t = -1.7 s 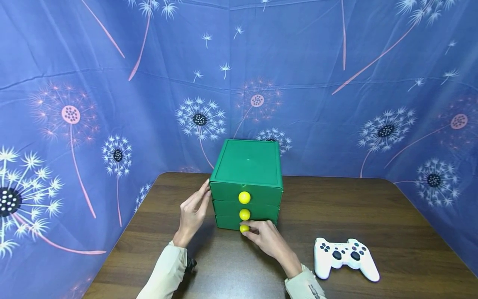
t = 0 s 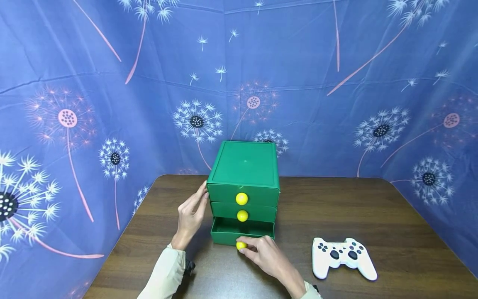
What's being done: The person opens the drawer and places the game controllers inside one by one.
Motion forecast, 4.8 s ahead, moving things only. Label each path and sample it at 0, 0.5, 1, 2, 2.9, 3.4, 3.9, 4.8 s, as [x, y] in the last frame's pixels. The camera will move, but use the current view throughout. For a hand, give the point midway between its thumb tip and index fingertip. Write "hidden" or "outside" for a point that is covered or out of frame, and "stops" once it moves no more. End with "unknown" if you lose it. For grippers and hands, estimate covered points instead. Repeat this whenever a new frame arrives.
green drawer with yellow knob: [242, 235] [242, 240] [242, 243] [241, 250] stops
right hand: [242, 249] [241, 256] [241, 262] [240, 275] [239, 282] [245, 283] [259, 284] [304, 269]

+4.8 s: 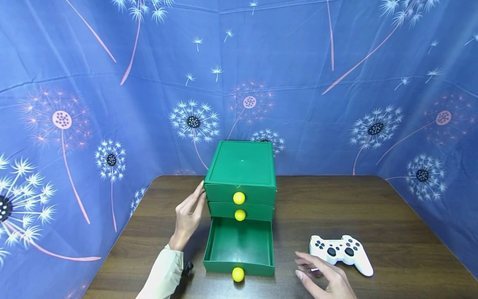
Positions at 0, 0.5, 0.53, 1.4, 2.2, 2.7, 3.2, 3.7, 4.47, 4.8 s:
right hand: [301, 267] [324, 265] [326, 265] [356, 263] [370, 260] [369, 258] stops

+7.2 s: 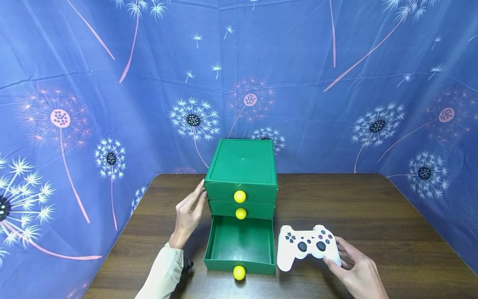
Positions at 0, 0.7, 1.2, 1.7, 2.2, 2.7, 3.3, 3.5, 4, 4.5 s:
white game controller: [310, 245] [290, 245] [271, 241] [263, 239] [257, 236] [253, 235] [251, 235] [250, 237] [249, 237] [246, 238]
right hand: [336, 252] [315, 250] [295, 245] [287, 243] [282, 241] [278, 241] [275, 242] [273, 242] stops

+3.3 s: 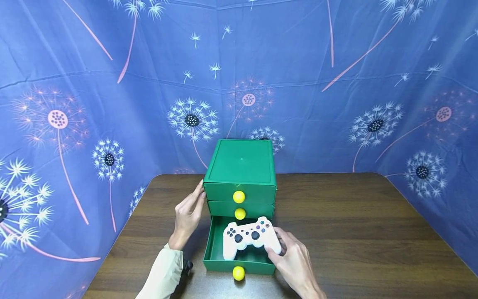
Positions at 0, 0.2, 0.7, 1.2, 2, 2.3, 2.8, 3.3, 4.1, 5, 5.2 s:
right hand: [274, 242] [273, 242] [271, 243] [269, 244] [269, 242] [271, 241] [254, 261] [240, 282] [237, 283] [238, 274] [238, 272]

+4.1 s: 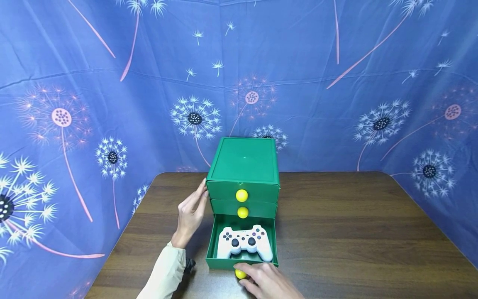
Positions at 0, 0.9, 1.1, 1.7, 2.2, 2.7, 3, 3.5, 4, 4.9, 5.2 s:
green drawer with yellow knob: [242, 252] [243, 250] [243, 249] [243, 246] [243, 245] [242, 243] [242, 242] [242, 238] [243, 235] [243, 230] [243, 229]
right hand: [240, 282] [241, 273] [241, 271] [242, 268] [242, 264] [241, 261] [241, 260] [242, 254] [243, 251] [243, 245] [244, 242]

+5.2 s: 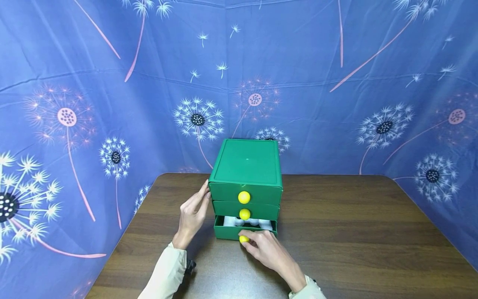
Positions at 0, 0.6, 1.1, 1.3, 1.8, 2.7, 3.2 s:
right hand: [245, 244] [245, 240] [246, 237] [246, 236] [245, 235] stops

